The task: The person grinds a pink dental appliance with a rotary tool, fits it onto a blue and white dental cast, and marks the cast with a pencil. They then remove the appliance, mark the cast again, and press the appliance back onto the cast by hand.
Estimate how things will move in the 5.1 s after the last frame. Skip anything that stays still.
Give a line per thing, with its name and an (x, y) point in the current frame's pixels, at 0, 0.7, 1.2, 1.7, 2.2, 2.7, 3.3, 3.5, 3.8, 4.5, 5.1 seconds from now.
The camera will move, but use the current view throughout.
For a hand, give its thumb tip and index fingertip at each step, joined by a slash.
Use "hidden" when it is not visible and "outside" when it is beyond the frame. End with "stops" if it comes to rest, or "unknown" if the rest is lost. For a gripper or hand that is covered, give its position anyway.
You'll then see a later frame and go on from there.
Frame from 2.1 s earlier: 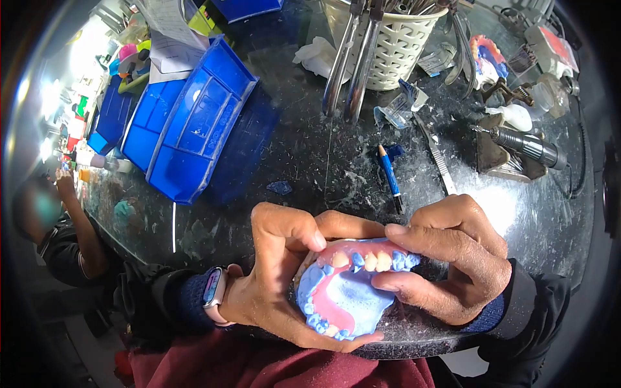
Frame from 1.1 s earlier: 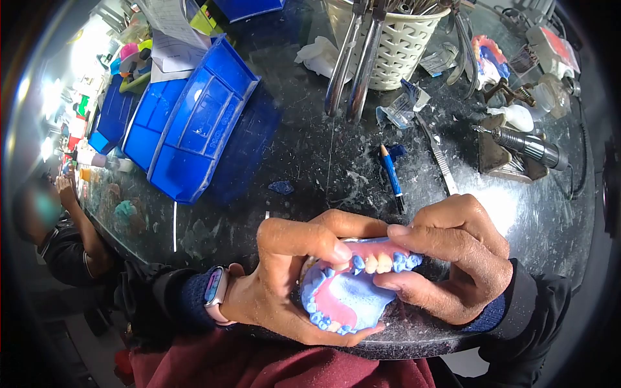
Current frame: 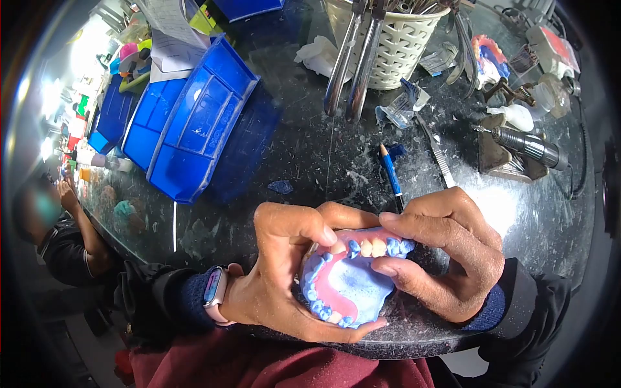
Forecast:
blue and white dental cast: (352, 281) (350, 283) (356, 299) (357, 308) (357, 306) (361, 308) (350, 308) (349, 308) (350, 321) (355, 314) (355, 305)
pink partial denture: (357, 242) (352, 244) (357, 299) (357, 318) (359, 321) (363, 323) (358, 343) (358, 343) (360, 338) (360, 327) (359, 304)
left hand: (380, 319)/(336, 234) (373, 319)/(331, 236) (351, 316)/(338, 290) (305, 335)/(377, 277) (350, 324)/(356, 335) (363, 306)/(343, 335) (376, 309)/(313, 355) (369, 309)/(316, 355) (354, 330)/(332, 363) (356, 332)/(332, 339) (349, 337)/(333, 316)
right hand: (377, 277)/(391, 223) (374, 279)/(385, 225) (385, 306)/(386, 271) (380, 314)/(388, 296) (383, 310)/(388, 301) (385, 312)/(389, 307) (377, 338)/(393, 332) (376, 341)/(398, 324) (377, 338)/(395, 313) (379, 336)/(395, 300) (385, 321)/(395, 274)

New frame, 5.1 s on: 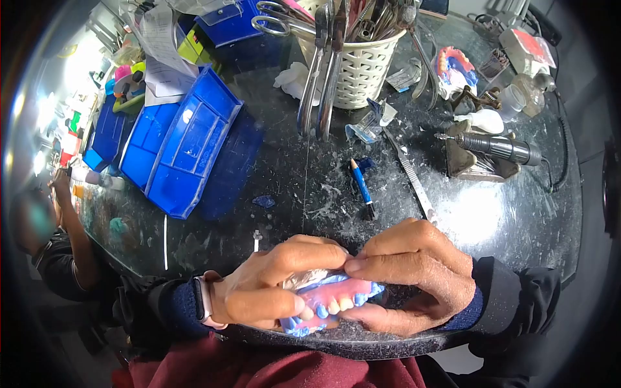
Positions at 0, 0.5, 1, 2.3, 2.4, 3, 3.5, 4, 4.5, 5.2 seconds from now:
blue and white dental cast: (327, 297) (321, 298) (306, 286) (314, 277) (313, 276) (311, 282) (314, 293) (321, 281) (322, 296) (325, 293)
pink partial denture: (330, 296) (326, 269) (304, 249) (321, 287) (320, 284) (315, 275) (319, 276) (322, 289) (322, 313) (332, 322)
blue pencil: (363, 188) (363, 188) (363, 188) (386, 297) (383, 294) (386, 296) (377, 294) (431, 208) (443, 252) (410, 287)
left hand: (327, 331)/(309, 308) (343, 338)/(304, 279) (333, 316)/(280, 241) (338, 313)/(290, 297) (334, 312)/(291, 299) (333, 315)/(295, 282) (332, 322)/(291, 291) (340, 305)/(301, 300) (335, 302)/(289, 307) (357, 290)/(296, 329)
right hand: (354, 311)/(355, 265) (365, 280)/(361, 245) (408, 199)/(371, 194) (371, 325)/(375, 306) (366, 317)/(370, 300) (366, 316)/(364, 297) (364, 316)/(365, 296) (456, 235)/(434, 195) (422, 282)/(423, 234) (363, 339)/(377, 280)

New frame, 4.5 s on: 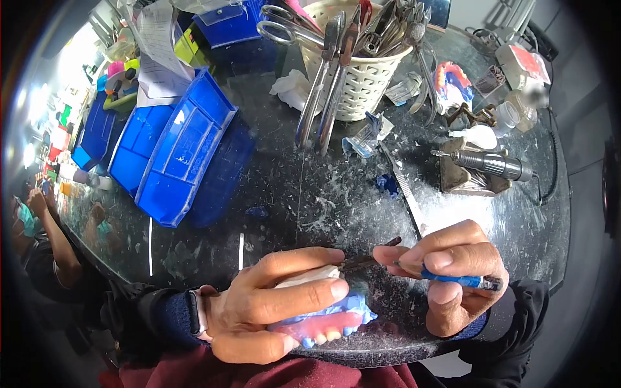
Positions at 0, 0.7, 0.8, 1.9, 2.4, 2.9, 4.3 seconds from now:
blue and white dental cast: (320, 310) (326, 310) (323, 319) (329, 320) (342, 304) (363, 327) (314, 264)
pink partial denture: (320, 327) (334, 337) (346, 345) (344, 342) (352, 319) (368, 314) (341, 261)
blue pencil: (449, 277) (410, 303) (410, 312) (372, 290) (373, 248) hidden (400, 294)
left hand: (332, 315)/(288, 323) (356, 305)/(301, 346) (354, 310)/(310, 354) (351, 315)/(325, 353) (329, 328)/(318, 278) (327, 360)/(373, 256) (316, 281)/(291, 252)
right hand: (423, 299)/(425, 256) (362, 352)/(379, 298) (360, 356)/(376, 310) (351, 344)/(349, 308) (360, 346)/(357, 264) (379, 346)/(364, 278) (367, 306)/(364, 286)

